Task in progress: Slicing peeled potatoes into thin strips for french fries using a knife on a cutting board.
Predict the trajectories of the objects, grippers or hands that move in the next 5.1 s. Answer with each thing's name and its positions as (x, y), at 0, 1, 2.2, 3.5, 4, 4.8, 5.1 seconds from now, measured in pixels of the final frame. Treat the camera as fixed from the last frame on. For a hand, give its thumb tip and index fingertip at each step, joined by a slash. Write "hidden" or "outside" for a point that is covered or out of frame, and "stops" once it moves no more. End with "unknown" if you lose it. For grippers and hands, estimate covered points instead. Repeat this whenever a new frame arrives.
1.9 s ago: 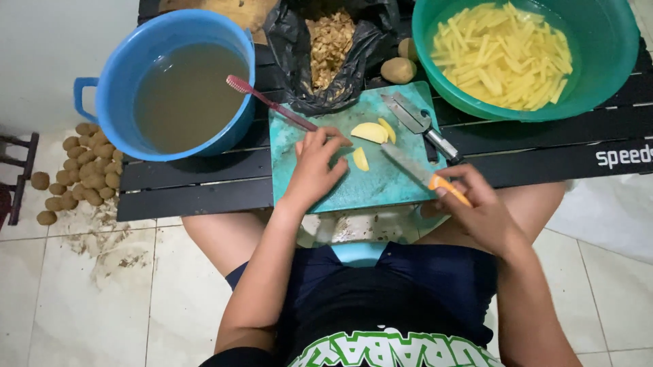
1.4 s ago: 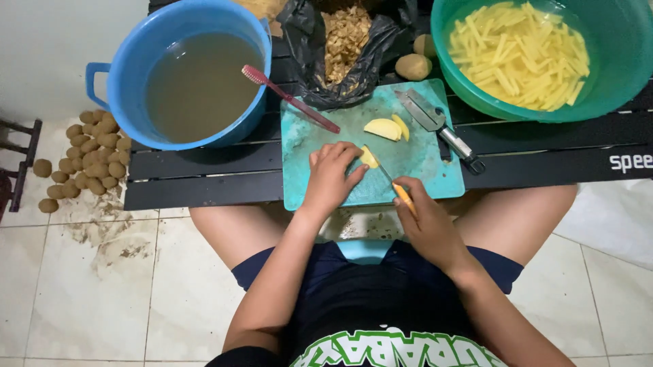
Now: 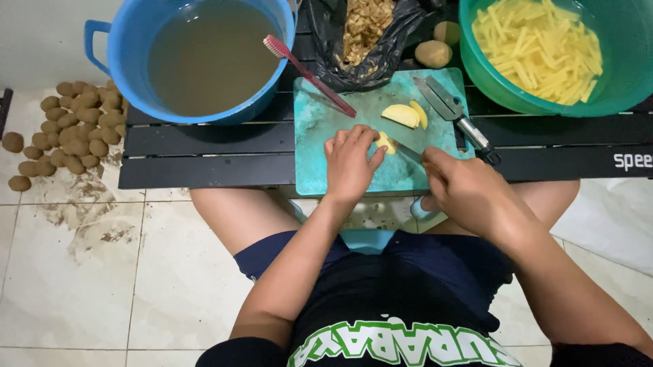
orange-handled knife: (413, 155) (400, 148) (401, 152) (449, 161) (426, 163) (550, 99) (552, 117)
small peeled potato slice: (386, 144) (386, 146) (385, 146) (384, 145) (383, 149) (582, 59) (582, 59)
left hand: (385, 148)/(377, 140) (381, 147)/(375, 144) (377, 147)/(373, 148) (374, 152)/(373, 145) stops
right hand: (434, 175)/(419, 155) (418, 167)/(406, 143) (418, 176)/(409, 149) (470, 175)/(463, 164) (448, 168)/(437, 163) (542, 131)/(559, 109) (543, 139)/(562, 115)

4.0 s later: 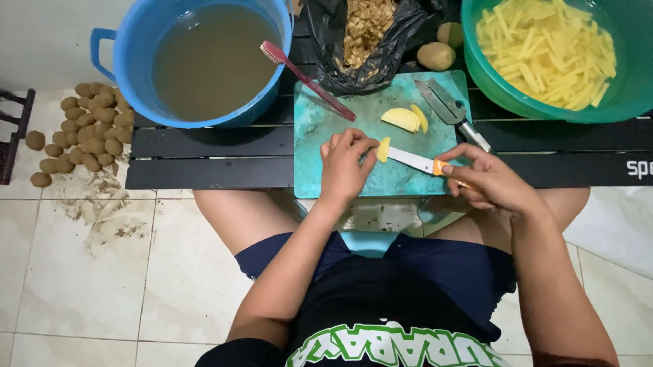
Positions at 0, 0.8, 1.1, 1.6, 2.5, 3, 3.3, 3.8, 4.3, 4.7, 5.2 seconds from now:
orange-handled knife: (428, 165) (559, 99) (561, 118) (456, 154) (424, 167) (420, 173) (407, 179) (401, 183) (396, 183) (419, 177) (401, 87)
small peeled potato slice: (384, 150) (592, 58) (592, 58) (592, 58) hidden hidden hidden hidden hidden hidden hidden
larger peeled potato slice: (400, 120) (400, 120) (400, 120) (408, 122) (369, 149) stops
left hand: (375, 155)/(377, 146) (371, 152)/(367, 135) (373, 152)/(370, 136) (401, 134)/(406, 114) (376, 156)/(369, 152) (377, 168)/(369, 136) (377, 158)/(368, 142) stops
right hand: (450, 170)/(439, 164) (550, 133)/(569, 110) (550, 142)/(570, 117) (462, 176)/(464, 157) (436, 190)/(435, 172) (430, 196)/(429, 177) (420, 199)/(415, 185) (410, 206)/(409, 192) (400, 204)/(400, 191) (420, 203)/(425, 189) (420, 98)/(417, 89)

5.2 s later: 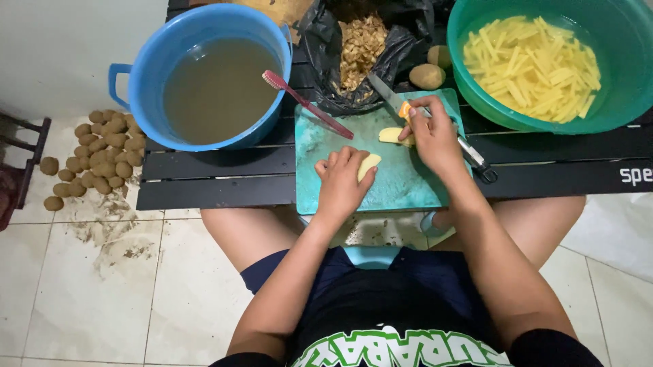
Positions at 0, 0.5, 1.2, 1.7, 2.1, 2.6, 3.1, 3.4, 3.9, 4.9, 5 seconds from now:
orange-handled knife: (396, 103) (428, 147) (427, 176) (421, 181) (426, 177) (423, 184) (419, 188) (407, 183) (400, 167) (420, 198) (424, 200)
larger peeled potato slice: (368, 165) (367, 164) (371, 165) (368, 157) (363, 164) (374, 169) (379, 165) stops
left hand: (376, 169)/(367, 156) (374, 168)/(359, 159) (371, 168)/(372, 154) (364, 163)/(369, 160) (361, 165)/(359, 154) (372, 173)/(370, 159) (374, 172)/(375, 160) (382, 183)/(377, 167) (386, 179)/(377, 161) stops
right hand: (414, 113)/(410, 105) (449, 155)/(442, 146) (452, 188)/(446, 180) (445, 193)/(438, 185) (451, 190)/(445, 183) (436, 200)/(435, 187) (431, 207)/(427, 189) (421, 204)/(417, 191) (412, 184)/(407, 171) (441, 225)/(434, 222) (445, 224)/(439, 219)

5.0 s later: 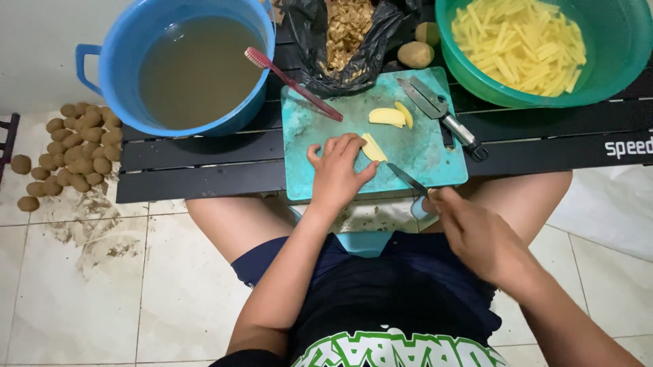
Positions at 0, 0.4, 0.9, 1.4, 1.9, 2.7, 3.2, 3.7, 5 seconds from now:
orange-handled knife: (416, 186) (398, 156) (387, 153) (406, 176) (412, 164) (401, 175) (422, 173) (391, 167) (436, 160)
right hand: (438, 209)/(432, 205) (413, 177)/(404, 159) (398, 176)/(398, 159) (428, 204)/(425, 195) (425, 187)/(420, 170) (421, 201)/(417, 198) (445, 201)/(441, 182) (409, 191)/(399, 174) (462, 167)/(451, 158)

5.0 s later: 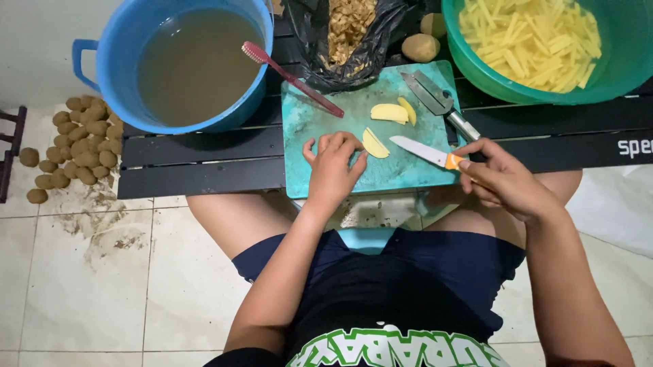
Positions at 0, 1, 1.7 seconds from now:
orange-handled knife: (439, 158) (536, 91) (634, 97)
larger peeled potato slice: (374, 144) (516, 39) (540, 80)
left hand: (365, 156)/(359, 153) (361, 157)/(356, 145) (531, 91)/(542, 69)
right hand: (466, 166)/(455, 157) (557, 113)/(567, 92) (616, 133)/(648, 109)

